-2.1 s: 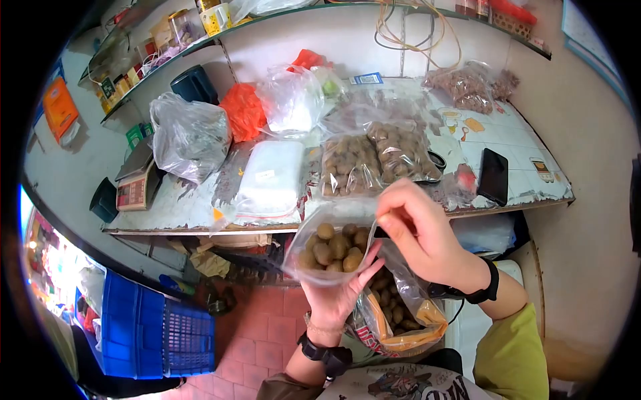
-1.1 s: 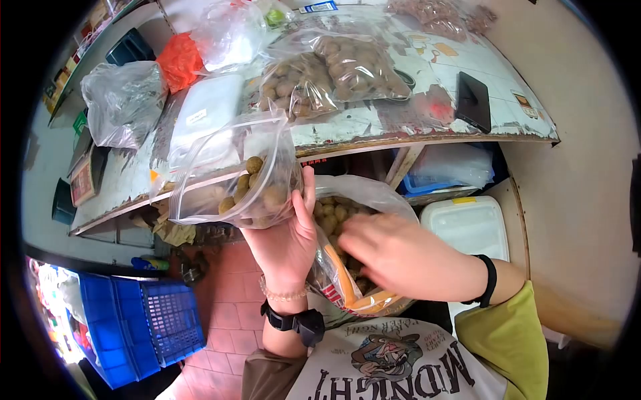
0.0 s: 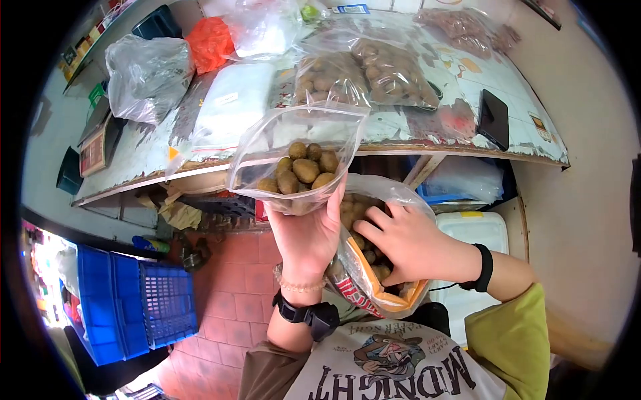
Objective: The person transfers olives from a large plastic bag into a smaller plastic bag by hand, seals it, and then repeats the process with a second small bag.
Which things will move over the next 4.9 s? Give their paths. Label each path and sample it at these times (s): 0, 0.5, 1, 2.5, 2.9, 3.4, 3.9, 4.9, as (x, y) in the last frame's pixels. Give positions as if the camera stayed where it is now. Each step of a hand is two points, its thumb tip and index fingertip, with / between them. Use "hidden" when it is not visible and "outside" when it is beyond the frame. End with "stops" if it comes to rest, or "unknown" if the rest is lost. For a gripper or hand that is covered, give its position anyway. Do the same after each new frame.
handful of olives: hidden hidden (394, 220) (281, 164) hidden hidden hidden hidden
right hand: (389, 273)/(360, 225) (384, 258)/(365, 234) (375, 228)/(366, 216) (298, 163)/(281, 131) (368, 127)/(352, 115) (385, 126)/(373, 108) (407, 252)/(391, 219) (416, 269)/(391, 233)

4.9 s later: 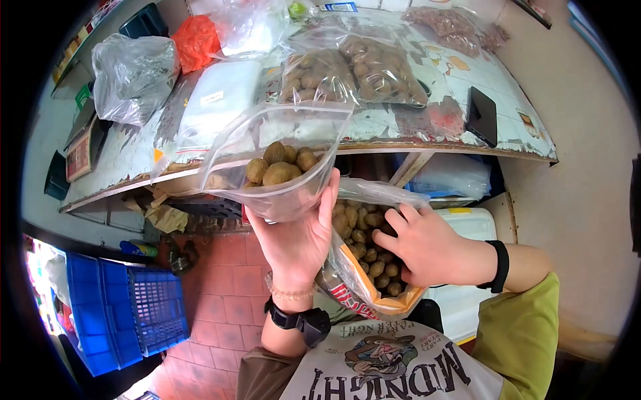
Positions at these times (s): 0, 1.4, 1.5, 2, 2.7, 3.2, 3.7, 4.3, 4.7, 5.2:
small clear zip bag of olives: hidden (296, 175) (296, 174) (295, 172) (302, 171) (299, 174) (304, 167) (314, 171) (307, 170) (299, 168)
handful of olives: hidden (385, 249) (385, 248) (378, 231) (430, 130) (299, 170) hidden hidden hidden hidden
right hand: (407, 267)/(381, 232) (398, 258)/(377, 247) (397, 256)/(377, 247) (361, 210)/(351, 223) (412, 138)/(393, 135) (327, 165)/(283, 141) (400, 178)/(346, 150) (381, 282)/(350, 236) (388, 279)/(361, 240) (386, 269)/(355, 240)

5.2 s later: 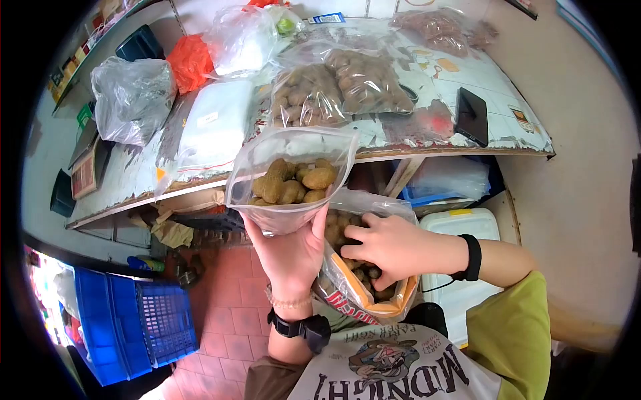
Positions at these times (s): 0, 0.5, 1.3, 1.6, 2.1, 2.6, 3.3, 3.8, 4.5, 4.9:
small clear zip bag of olives: (290, 182) hidden hidden (297, 182) (304, 187) (299, 191) (294, 190) (293, 180) (264, 185) (270, 172)
handful of olives: hidden hidden (373, 231) (389, 225) (318, 124) (305, 145) (288, 133) hidden hidden hidden
right hand: (382, 274)/(349, 247) (370, 267)/(349, 251) (360, 207)/(349, 224) (377, 197)/(360, 215) (296, 159)/(306, 135) (282, 165)/(285, 138) (228, 153)/(240, 152) (358, 167)/(337, 143) (317, 131)/(321, 123) (306, 113)/(309, 108)

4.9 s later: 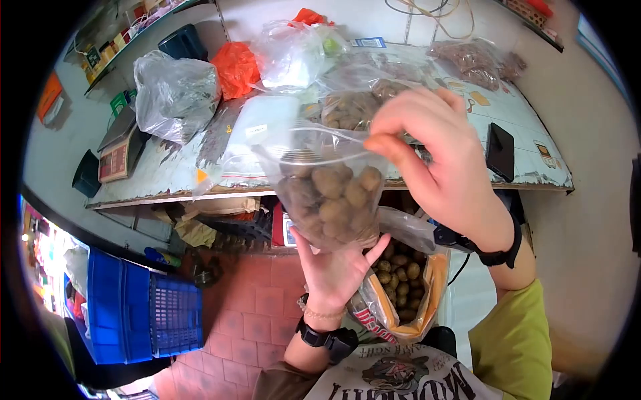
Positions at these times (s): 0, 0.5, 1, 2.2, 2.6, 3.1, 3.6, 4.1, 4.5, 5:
small clear zip bag of olives: (329, 192) (342, 206) (347, 227) (341, 219) (342, 220) (340, 212) (348, 215) (352, 212) (374, 221) (361, 229)
handful of olives: hidden hidden hidden hidden hidden hidden (412, 279) (417, 260) (500, 123) (418, 217)
left hand: (291, 223)/(341, 188) (345, 257)/(360, 210) (350, 276)/(355, 221) (330, 277)/(345, 223) (329, 278)/(343, 221) (327, 272)/(341, 217) (329, 274)/(344, 219) (332, 271)/(346, 218) (347, 277)/(352, 228) (346, 273)/(350, 226)
right hand: (377, 148)/(383, 145) (401, 157)/(405, 138) (368, 235)/(351, 235) (460, 290)/(443, 260) (411, 290)/(394, 256) (418, 284)/(397, 261) (420, 285)/(407, 271) (409, 279)/(398, 265) (483, 132)/(463, 100) (409, 231)/(387, 210)

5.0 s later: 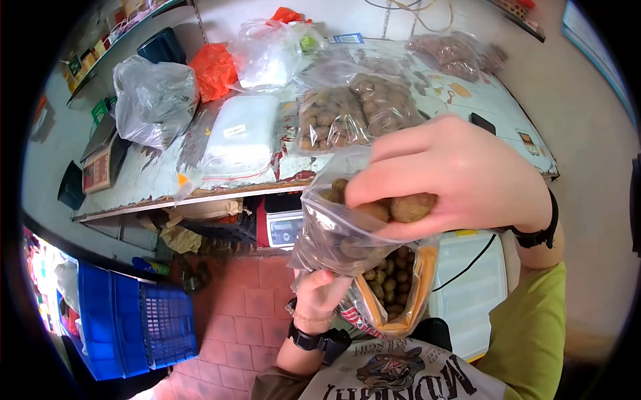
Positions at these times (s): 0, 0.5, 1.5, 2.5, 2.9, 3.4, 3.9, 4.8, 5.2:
small clear zip bag of olives: (343, 225) (349, 226) (348, 228) (386, 216) (379, 262) (369, 261) (347, 297) (326, 374) outside
large clear and orange bag of olives: (391, 281) (391, 281) (391, 281) (391, 281) (391, 281) (391, 281) (399, 314) (362, 263) (361, 267)
handful of olives: (397, 208) (418, 171) (386, 187) hidden hidden hidden hidden hidden hidden
left hand: (330, 270)/(332, 223) (328, 275)/(336, 227) (327, 271)/(333, 223) (320, 285)/(326, 212) (399, 301)/(369, 238) (392, 289)/(340, 232) (378, 319)/(296, 256) (348, 394)/(302, 329) (343, 398)/(299, 377)
right hand: (389, 224)/(364, 203) (386, 212)/(365, 167) (378, 200)/(347, 197) (466, 207)/(478, 205) (425, 253)/(436, 244) (433, 263)/(434, 229) (394, 284)/(394, 269) (394, 238)/(397, 236) (393, 234)/(396, 234)

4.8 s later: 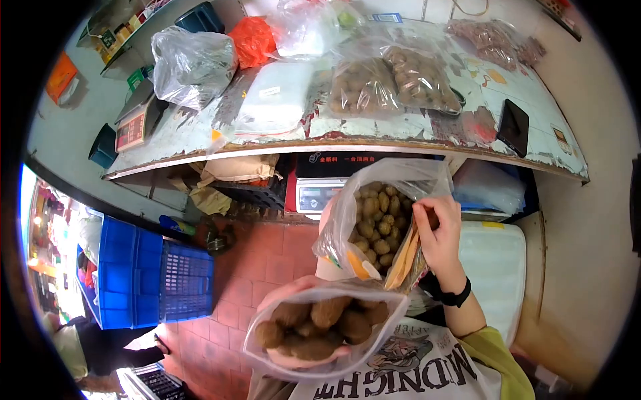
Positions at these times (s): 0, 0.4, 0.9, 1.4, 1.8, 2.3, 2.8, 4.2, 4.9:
small clear zip bag of olives: (322, 328) (316, 372) (379, 311) (379, 315) (385, 318) (376, 316) (366, 320) (381, 318) (383, 311)
large clear and orange bag of olives: (381, 225) (379, 232) (388, 236) (389, 236) (387, 228) (387, 234) (384, 230) (384, 238) (389, 239)
left hand: (341, 355)/(307, 276) (337, 364)/(299, 335) (381, 326)/(379, 285) (378, 330)/(383, 295) (381, 332)/(393, 297) (379, 326)/(387, 304) (375, 323)/(380, 292) (376, 329)/(384, 311) (359, 305)/(363, 297)
right hand: (416, 205)/(419, 204) (415, 202)/(418, 202) (421, 229)/(425, 224) (396, 284)/(383, 273) (383, 272)/(381, 257) (391, 296)/(386, 281) (373, 308)/(361, 303) (406, 271)/(405, 243) (414, 306)/(416, 302)

